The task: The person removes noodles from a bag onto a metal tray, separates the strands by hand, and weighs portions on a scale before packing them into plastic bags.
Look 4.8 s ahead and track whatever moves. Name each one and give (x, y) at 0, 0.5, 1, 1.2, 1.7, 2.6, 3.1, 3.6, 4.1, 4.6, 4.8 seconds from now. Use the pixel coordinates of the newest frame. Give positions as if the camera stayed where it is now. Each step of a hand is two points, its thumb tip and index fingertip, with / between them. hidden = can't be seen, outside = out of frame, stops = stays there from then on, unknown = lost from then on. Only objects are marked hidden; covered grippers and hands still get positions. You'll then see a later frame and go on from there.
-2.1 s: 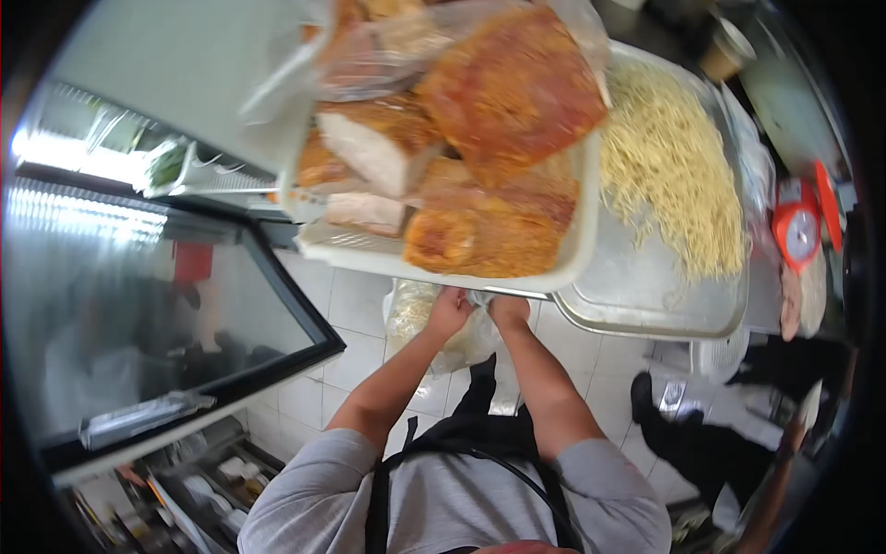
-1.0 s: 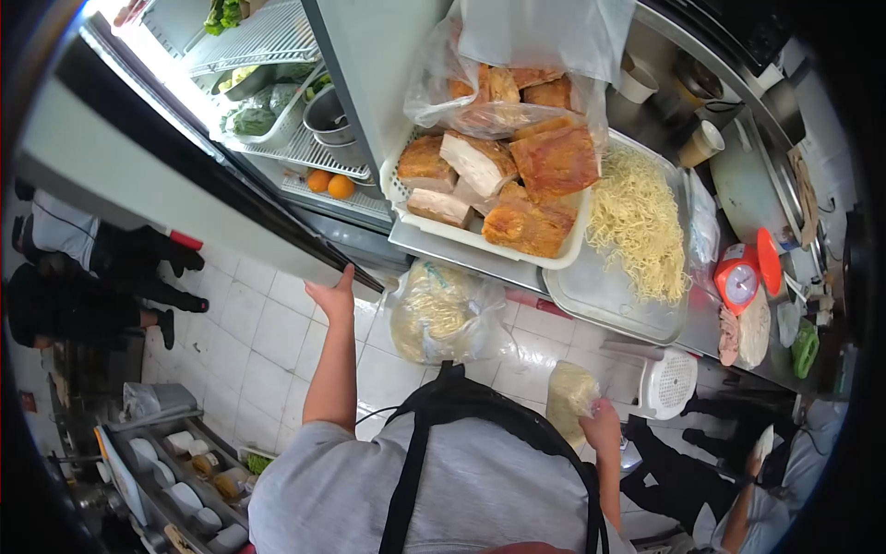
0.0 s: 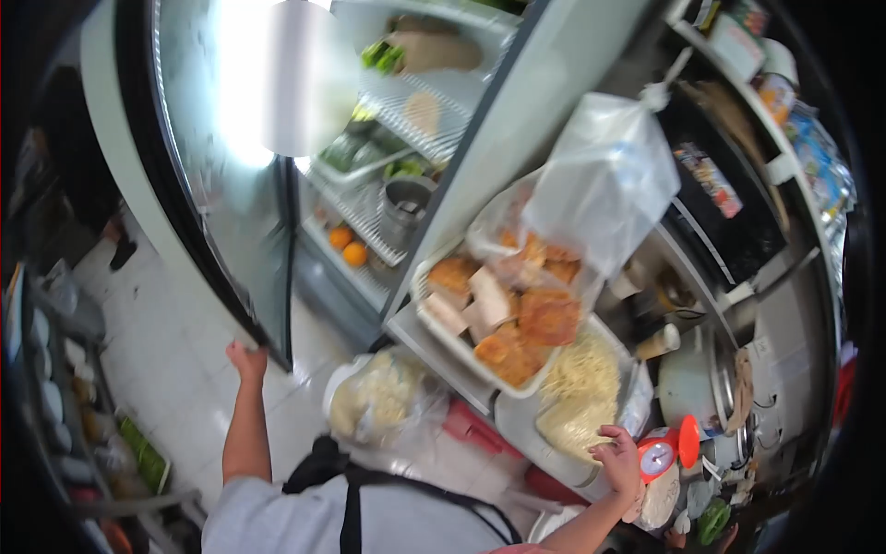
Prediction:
glass refrigerator door: (215, 180) (169, 213) (219, 10) stops
orange: (354, 253) (354, 253) (353, 254) (342, 250) (335, 293) hidden hidden hidden hidden hidden hidden
orange: (339, 238) (339, 238) (339, 238) (339, 238) (337, 237) (303, 230) (283, 161) (282, 14) hidden hidden hidden
left hand: (262, 348)/(243, 334) (203, 364)/(199, 352) (258, 331)/(254, 325) (321, 252)/(315, 235) (347, 240)/(333, 233) (305, 233)/(300, 222) (274, 156)/(287, 151) (254, 19)/(289, 7) (267, 25)/(297, 19) (268, 36)/(296, 27) (279, 56)/(305, 47)
right hand: (591, 453)/(596, 434) (331, 305)/(339, 291) (351, 259)/(349, 253) (341, 264)/(341, 247) (329, 311)/(342, 284) unknown

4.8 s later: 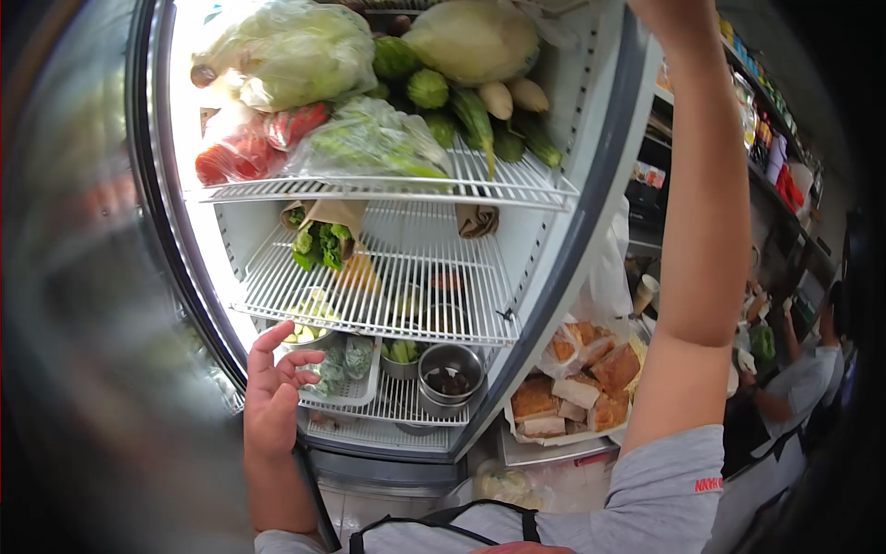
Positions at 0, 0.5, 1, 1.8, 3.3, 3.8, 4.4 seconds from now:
glass refrigerator door: (104, 332) (104, 332) (317, 523) (433, 474) (473, 364) stops
left hand: (289, 383)/(283, 327) (385, 529)/(386, 533) outside (467, 511)/(446, 513) (667, 387)/(659, 373) (666, 389)/(661, 376) (659, 376)/(656, 375)
right hand: outside (665, 448)/(668, 441) (696, 520)/(695, 516) (716, 422)/(715, 417) (715, 327)/(709, 325) (693, 321)/(689, 317) (676, 374)/(671, 374)

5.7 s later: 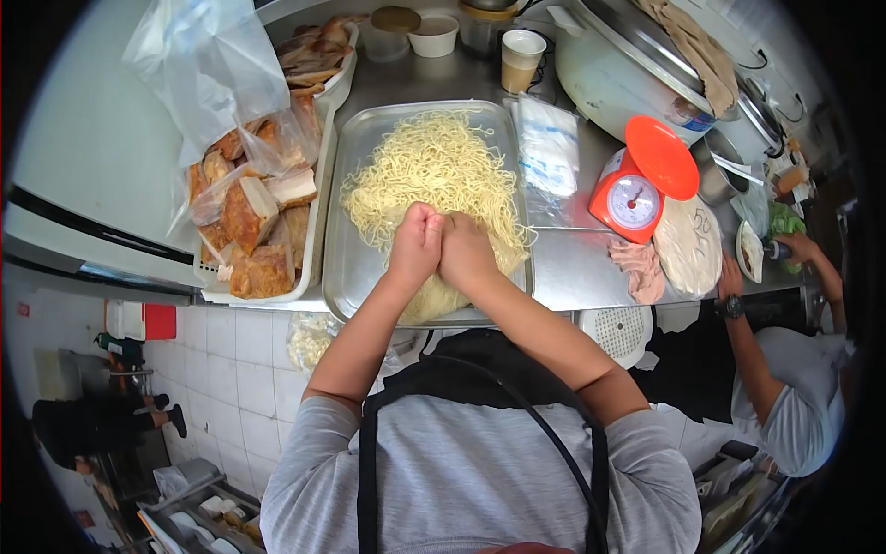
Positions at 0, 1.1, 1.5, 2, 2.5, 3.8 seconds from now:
clear plastic noodle bag: (450, 281) (459, 255) (446, 259) (416, 195) (422, 212) (423, 148)
left hand: (438, 216)/(434, 220) (418, 299)/(408, 286) (405, 289)/(396, 275) (455, 245)/(430, 231) (439, 278)/(432, 274) (398, 113)/(401, 114)
right hand: (434, 244)/(444, 230) (498, 208)/(497, 207) (490, 200)/(491, 202) (437, 141)/(432, 151) (467, 132)/(462, 135) (411, 152)/(425, 114)

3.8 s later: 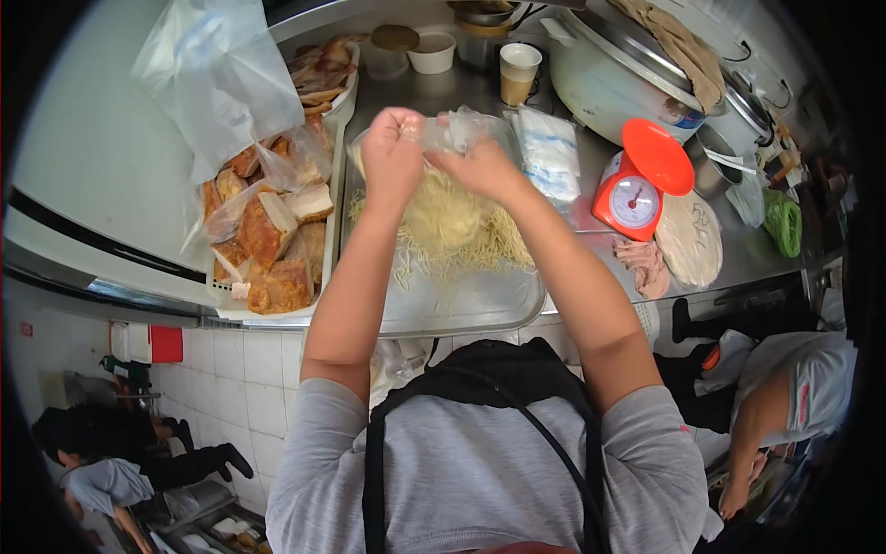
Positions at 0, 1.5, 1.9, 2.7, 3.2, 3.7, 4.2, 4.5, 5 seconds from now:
clear plastic noodle bag: (440, 159) (415, 195) (402, 190) (409, 123) (602, 270) (665, 447) outside outside outside
clump of yellow noodles: (443, 219) (427, 241) stops
left hand: (417, 127)/(419, 128) (390, 229)/(382, 236) (374, 207)/(369, 218) (423, 156)/(420, 147) (587, 265)/(596, 261) (694, 430)/(683, 432) (662, 513)/(661, 500) (602, 495)/(606, 481) (606, 499)/(621, 484)
right hand: (429, 164)/(439, 128) (458, 174)/(452, 168) (444, 176)/(441, 169) (425, 149)/(431, 147) (606, 293)/(628, 269) (662, 461)/(691, 449) outside outside outside

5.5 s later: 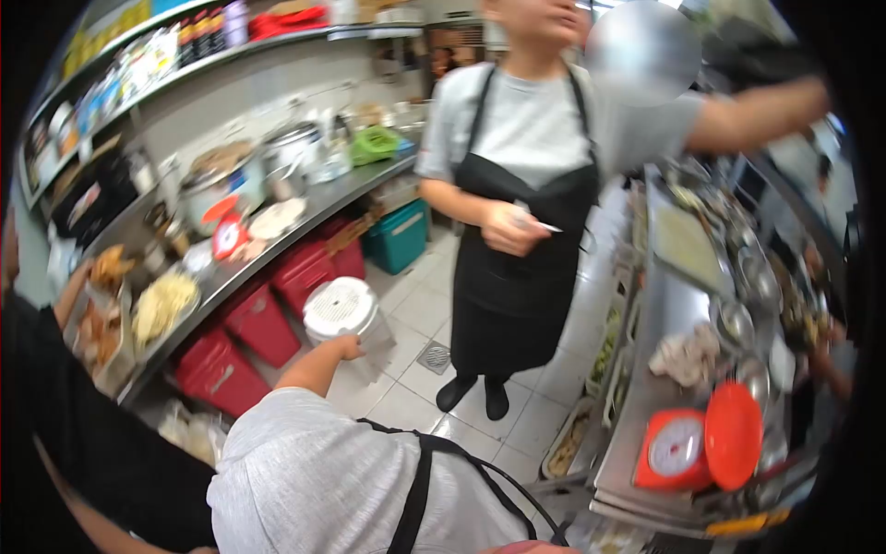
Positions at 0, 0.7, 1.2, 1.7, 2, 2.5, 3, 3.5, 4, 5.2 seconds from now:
clump of yellow noodles: (155, 313) (155, 313) (150, 314) (151, 320) (154, 321) (151, 313) (151, 323) (140, 291) (153, 316) (144, 295)
left hand: (364, 355)/(356, 343) (187, 316)/(189, 321) (157, 313)/(142, 318) (149, 321)/(138, 317) (137, 319)/(134, 316) (141, 312)/(138, 310) (138, 314)/(134, 326) (130, 291)/(129, 290) (134, 303)/(135, 307) (118, 292)/(119, 293)
right hand: (527, 514)/(537, 512) (348, 331)/(350, 332) (191, 275)/(194, 280) (151, 304)/(144, 301) (157, 303)/(153, 304) (149, 291)/(150, 290) (149, 307)/(149, 305) (132, 274)/(128, 275) (152, 310)/(143, 293) (141, 264)/(142, 262)

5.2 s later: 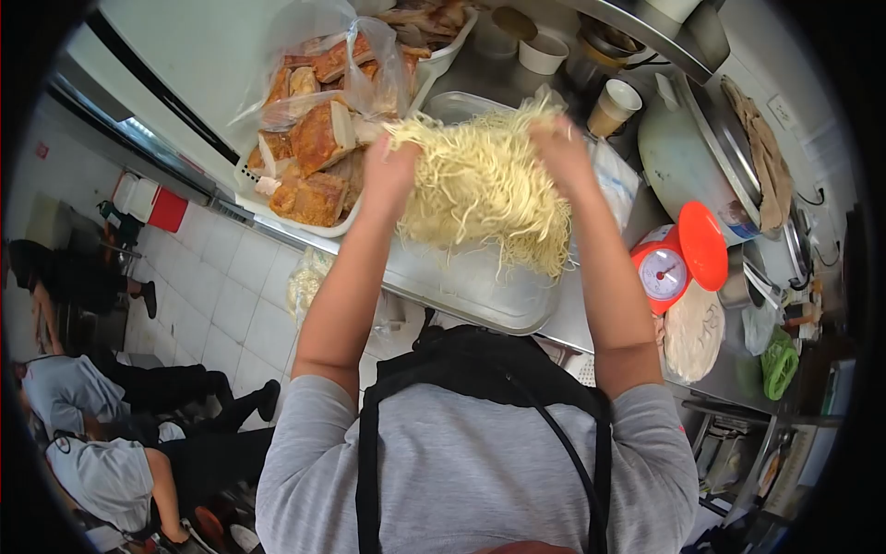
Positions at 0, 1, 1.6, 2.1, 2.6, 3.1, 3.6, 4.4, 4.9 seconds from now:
clump of yellow noodles: (475, 180) (476, 177) (489, 193) (489, 189) (484, 150) (479, 220) (492, 120) (445, 225) (498, 165)
left hand: (420, 148)/(420, 136) (471, 199)/(449, 142) (445, 166)/(432, 142) (480, 183)/(476, 170) (479, 76)/(476, 78) (470, 248)/(458, 192) (454, 102)/(452, 79) (444, 220)/(440, 171) (455, 158)/(473, 124)
right hand: (530, 140)/(534, 124) (482, 199)/(494, 166) (537, 196)/(545, 173) (493, 191)/(503, 181) (533, 188)/(529, 180) (502, 233)/(506, 208) (529, 115)/(521, 72) (468, 232)/(452, 210) (535, 171)/(512, 134)

